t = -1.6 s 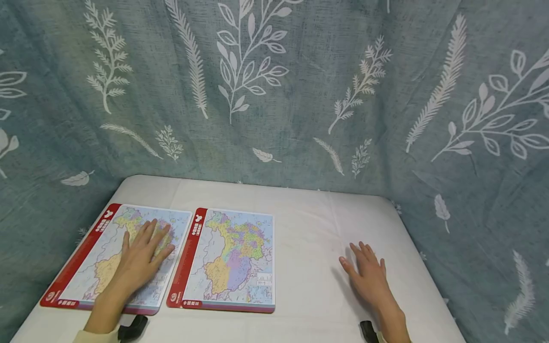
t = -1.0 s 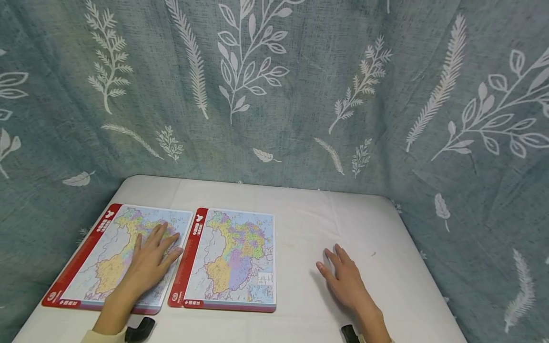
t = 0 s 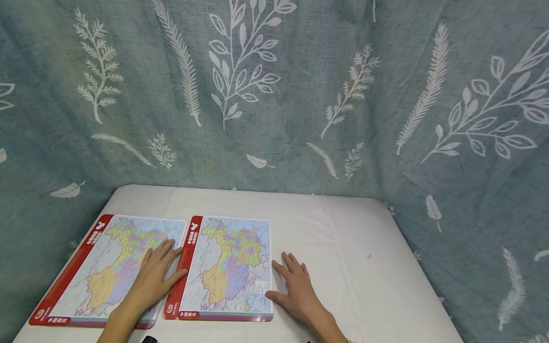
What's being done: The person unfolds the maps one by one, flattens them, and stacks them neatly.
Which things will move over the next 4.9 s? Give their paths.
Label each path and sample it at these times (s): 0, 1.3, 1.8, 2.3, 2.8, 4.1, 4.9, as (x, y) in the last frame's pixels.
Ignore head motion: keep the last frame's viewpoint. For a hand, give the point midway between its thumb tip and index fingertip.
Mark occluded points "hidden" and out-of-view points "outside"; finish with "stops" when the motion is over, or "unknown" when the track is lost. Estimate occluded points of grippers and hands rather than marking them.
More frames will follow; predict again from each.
folding map with red border: (223, 267) (223, 266) (223, 267) (224, 265) (232, 259) (275, 260) (287, 264)
right hand: (276, 273) (275, 267) (275, 267) (278, 263) (293, 258) (358, 260) (395, 272)

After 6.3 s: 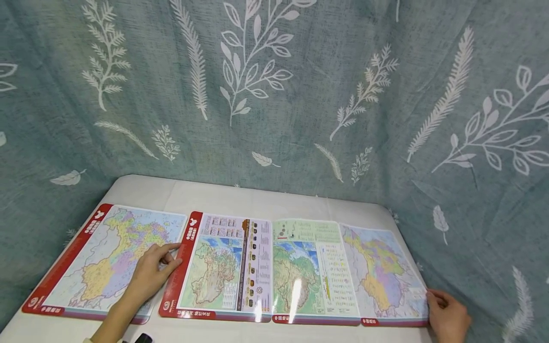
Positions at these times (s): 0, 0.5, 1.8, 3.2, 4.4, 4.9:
left hand: (192, 248) (192, 248) (188, 250) (157, 243) (123, 243) (109, 243)
right hand: (433, 288) (436, 294) (418, 289) (273, 256) (220, 267) (200, 268)

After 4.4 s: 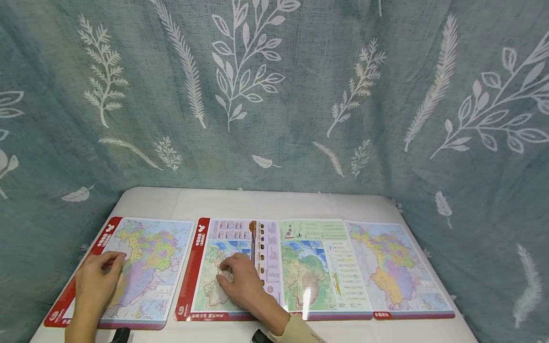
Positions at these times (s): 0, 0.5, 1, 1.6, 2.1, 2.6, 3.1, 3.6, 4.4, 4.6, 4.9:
folding map with red border: (124, 271) (124, 271) (124, 271) (124, 271) (125, 272) (127, 273) (128, 274) (142, 272) (165, 271) (169, 271) (180, 269)
left hand: (135, 252) (121, 253) (110, 255) (97, 262) (100, 262) (97, 265) (97, 264) (109, 261) (130, 255) (135, 255) (149, 254)
right hand: (229, 268) (210, 271) (194, 273) (192, 270) (191, 270) (192, 268) (191, 269) (202, 265) (222, 264) (227, 263) (238, 263)

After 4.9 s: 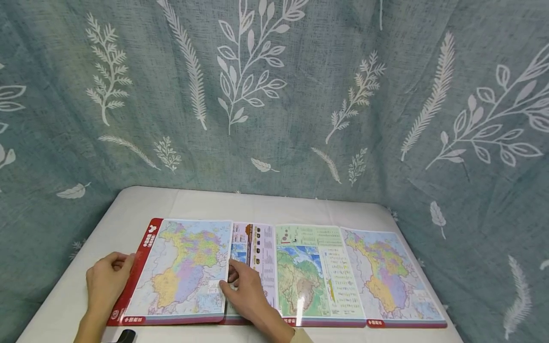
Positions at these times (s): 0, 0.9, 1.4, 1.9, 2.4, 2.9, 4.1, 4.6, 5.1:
folding map with red border: (175, 270) (203, 269) (218, 269) (225, 271) (226, 271) (226, 272) (226, 270) (232, 266) (250, 260)
left hand: (143, 254) (173, 255) (186, 257) (191, 259) (193, 258) stops
right hand: (233, 266) (258, 266) (271, 266) (275, 267) (277, 269) (277, 270) (275, 284) (285, 278) (316, 272)

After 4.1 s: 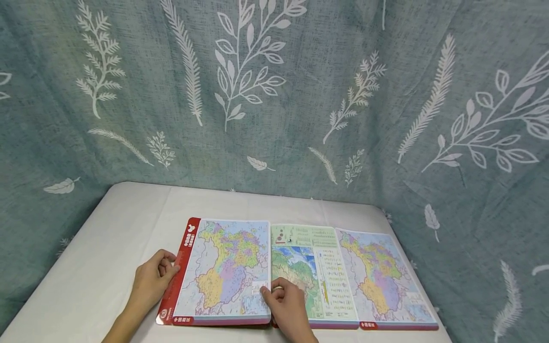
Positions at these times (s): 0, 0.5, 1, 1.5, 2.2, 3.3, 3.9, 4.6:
folding map with red border: (220, 270) (226, 266) (244, 260) (269, 263) (280, 263) (288, 266) (292, 267) (294, 270)
right hand: (270, 285) (280, 279) (311, 273) (349, 275) (375, 275) (396, 282) (406, 284) (411, 286)

